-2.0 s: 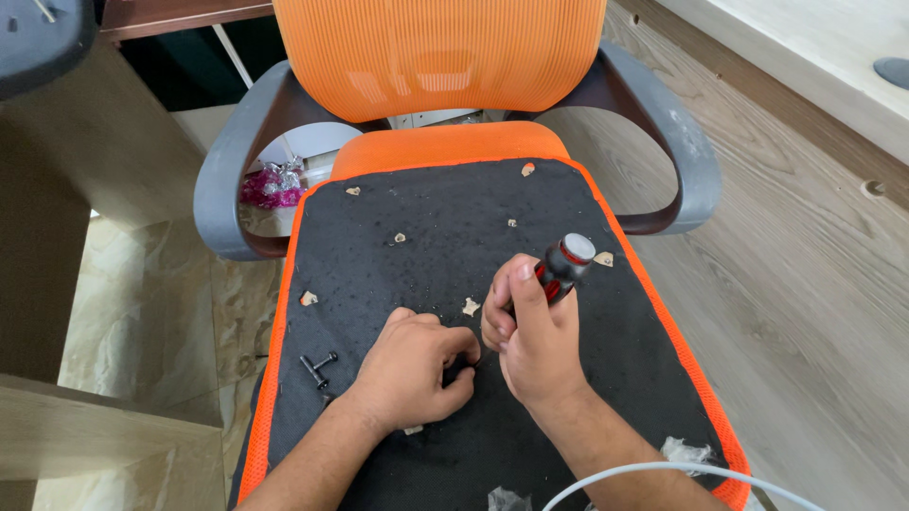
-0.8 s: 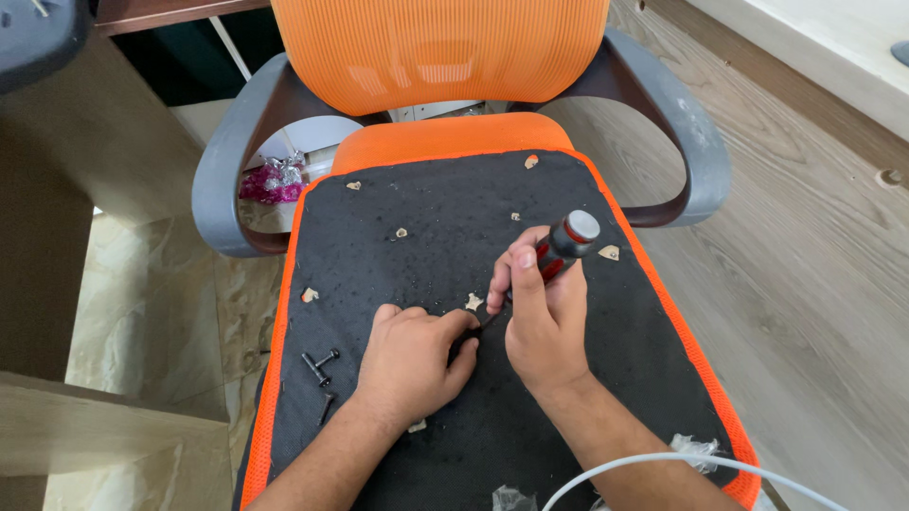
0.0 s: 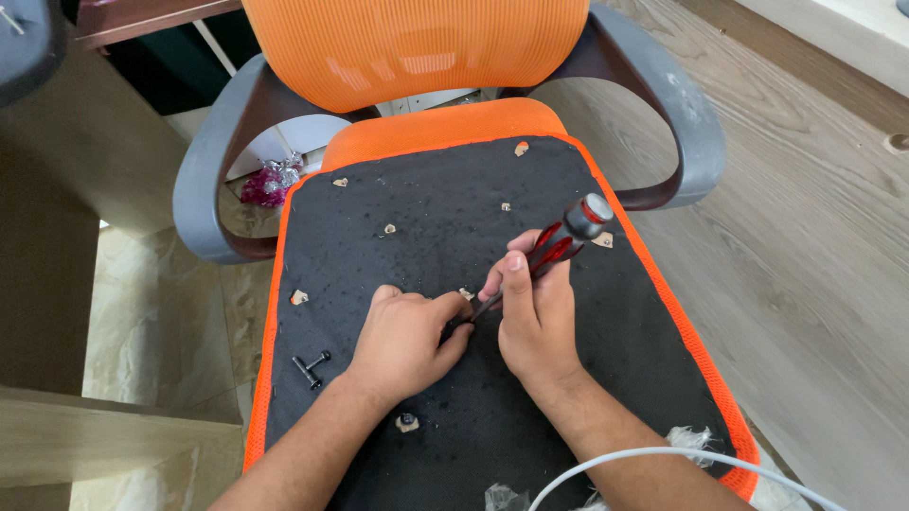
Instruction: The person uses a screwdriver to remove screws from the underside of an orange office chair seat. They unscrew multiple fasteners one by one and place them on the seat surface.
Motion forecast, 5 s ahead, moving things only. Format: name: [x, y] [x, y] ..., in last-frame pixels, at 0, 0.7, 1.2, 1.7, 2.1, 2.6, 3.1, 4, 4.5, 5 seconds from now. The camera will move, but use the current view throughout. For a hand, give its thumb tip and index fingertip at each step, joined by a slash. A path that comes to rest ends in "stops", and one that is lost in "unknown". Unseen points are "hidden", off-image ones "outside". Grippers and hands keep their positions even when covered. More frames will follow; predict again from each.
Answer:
red and black screwdriver: [544, 255] [522, 263] [494, 227] [502, 235] [498, 239] [502, 242] [503, 240] [469, 233] [472, 232] [491, 251]
left hand: [467, 331]/[463, 321] [443, 308]/[431, 313] [434, 309]/[427, 308] [432, 319]/[426, 310] [433, 318]/[424, 313] [428, 324]/[426, 315] [431, 318]/[430, 312] [441, 327]/[439, 314] [446, 322]/[436, 318] [443, 307]/[423, 308]
right hand: [516, 255]/[513, 249] [489, 264]/[490, 250] [470, 227]/[472, 221] [466, 252]/[477, 234] [464, 259]/[473, 238] [484, 249]/[478, 235] [473, 244]/[484, 222] [466, 246]/[463, 225] [459, 246]/[466, 227] [460, 252]/[473, 235]

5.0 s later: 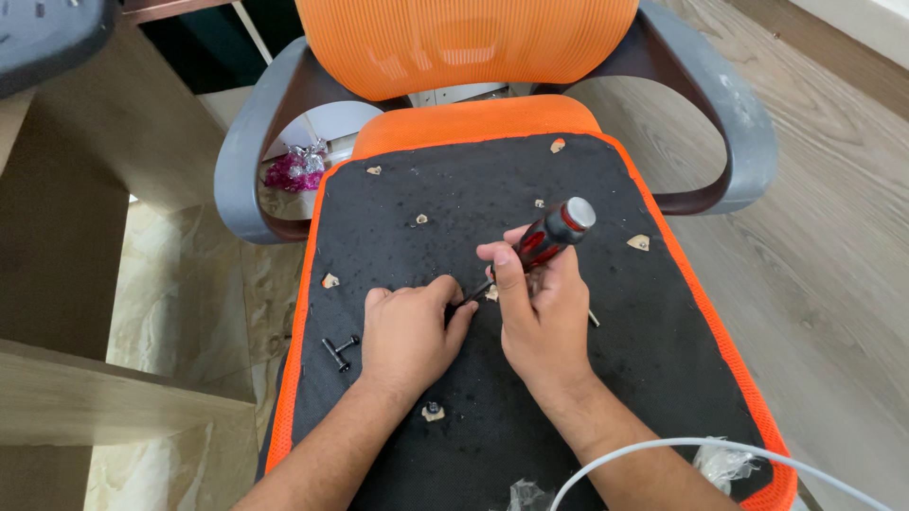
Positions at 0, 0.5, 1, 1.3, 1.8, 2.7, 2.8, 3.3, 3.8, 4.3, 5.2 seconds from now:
red and black screwdriver: [530, 253] [534, 247] [549, 251] [549, 253] [548, 253] [549, 252] [549, 252] [548, 251] [539, 241] stops
right hand: [499, 252]/[511, 235] [503, 253]/[531, 215] [527, 251]/[572, 206] [518, 259]/[576, 207] [518, 259]/[573, 207] [521, 257]/[574, 208] [520, 257]/[573, 207] [521, 257]/[577, 203] [512, 253]/[547, 219] [500, 262]/[533, 211] [507, 260]/[536, 210]

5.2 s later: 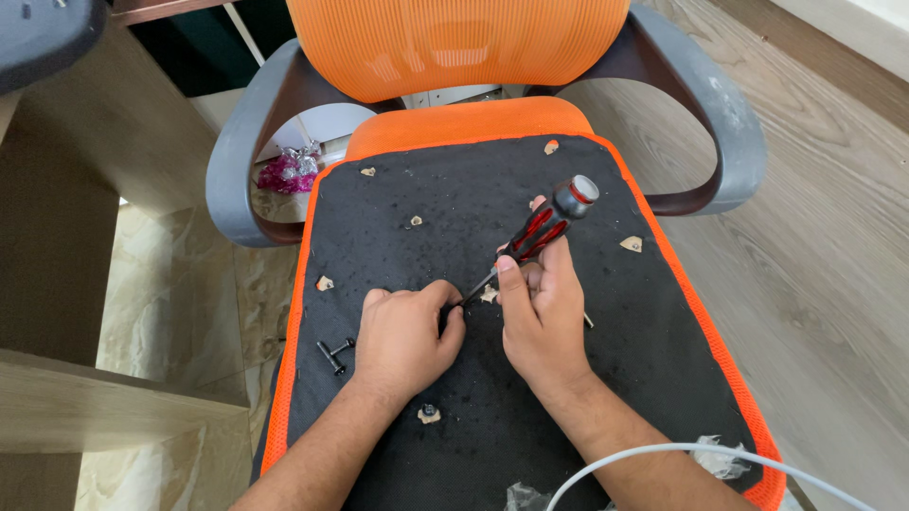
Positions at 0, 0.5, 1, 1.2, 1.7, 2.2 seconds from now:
right hand: [502, 260]/[530, 210] [497, 265]/[522, 216] [494, 265]/[531, 225] [497, 265]/[529, 222] [487, 271]/[520, 225] [501, 262]/[522, 217]

